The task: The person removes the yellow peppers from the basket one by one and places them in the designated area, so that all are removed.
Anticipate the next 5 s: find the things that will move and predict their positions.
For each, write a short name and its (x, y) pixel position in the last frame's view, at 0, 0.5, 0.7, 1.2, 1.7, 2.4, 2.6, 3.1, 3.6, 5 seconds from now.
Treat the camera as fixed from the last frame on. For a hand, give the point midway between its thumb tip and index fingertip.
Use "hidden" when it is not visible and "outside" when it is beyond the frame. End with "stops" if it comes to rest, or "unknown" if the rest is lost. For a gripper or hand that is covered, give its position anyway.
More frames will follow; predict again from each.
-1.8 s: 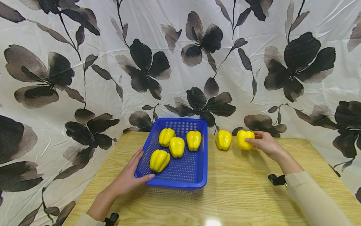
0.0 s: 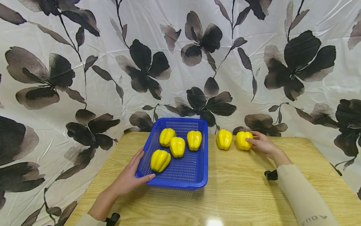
right hand: (241, 135) (241, 135) (241, 135) (242, 135) (245, 137) (245, 140) (241, 141) (230, 142) (211, 143) (160, 152)

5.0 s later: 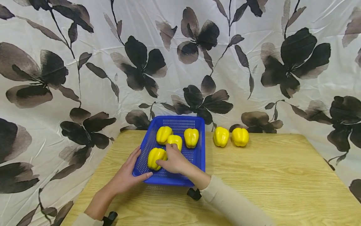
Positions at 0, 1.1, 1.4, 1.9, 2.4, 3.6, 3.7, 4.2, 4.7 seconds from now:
yellow bell pepper: (156, 159) (155, 158) (154, 159) (153, 165) (152, 163) (176, 151) (179, 150) (194, 147) (211, 142)
right hand: (157, 151) (155, 155) (154, 154) (151, 160) (151, 158) (174, 144) (177, 144) (193, 141) (209, 137)

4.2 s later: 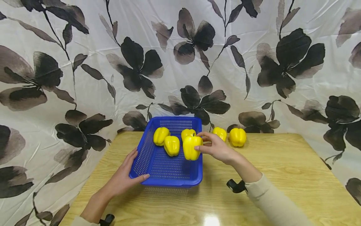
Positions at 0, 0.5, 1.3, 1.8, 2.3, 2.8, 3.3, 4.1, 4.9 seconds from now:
yellow bell pepper: (192, 148) (208, 143) (233, 140) (243, 140) (249, 142) (257, 141) (260, 140) stops
right hand: (190, 141) (206, 137) (230, 135) (240, 135) (246, 137) (253, 136) (255, 134) (252, 131) (251, 130)

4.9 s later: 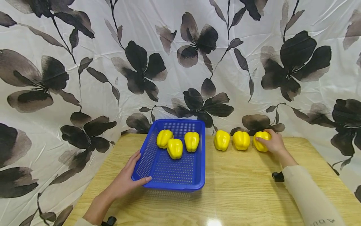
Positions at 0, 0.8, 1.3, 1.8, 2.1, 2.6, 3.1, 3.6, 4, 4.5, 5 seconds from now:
right hand: (255, 133) (254, 132) (256, 132) (260, 134) (260, 135) (245, 134) (224, 136) (205, 137) (193, 134) (187, 133) (184, 136)

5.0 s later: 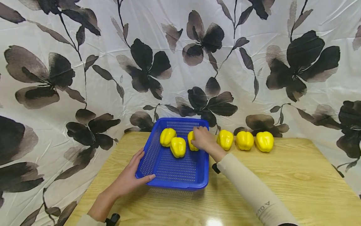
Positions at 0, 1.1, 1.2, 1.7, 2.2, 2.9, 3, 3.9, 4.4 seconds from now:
yellow bell pepper: (193, 141) (190, 145) (190, 145) (191, 145) (188, 139) (188, 133) (188, 133) (199, 131) (206, 133)
right hand: (188, 135) (181, 141) (181, 140) (181, 141) (181, 135) (183, 129) (183, 129) (197, 126) (204, 129)

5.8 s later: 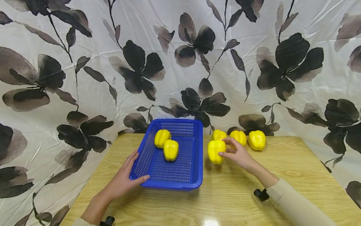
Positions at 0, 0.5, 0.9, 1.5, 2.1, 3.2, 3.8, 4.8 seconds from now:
yellow bell pepper: (217, 152) (217, 158) (217, 159) stops
right hand: (215, 146) (215, 153) (214, 154) (215, 153) (215, 154) (218, 154) (222, 144) (184, 138)

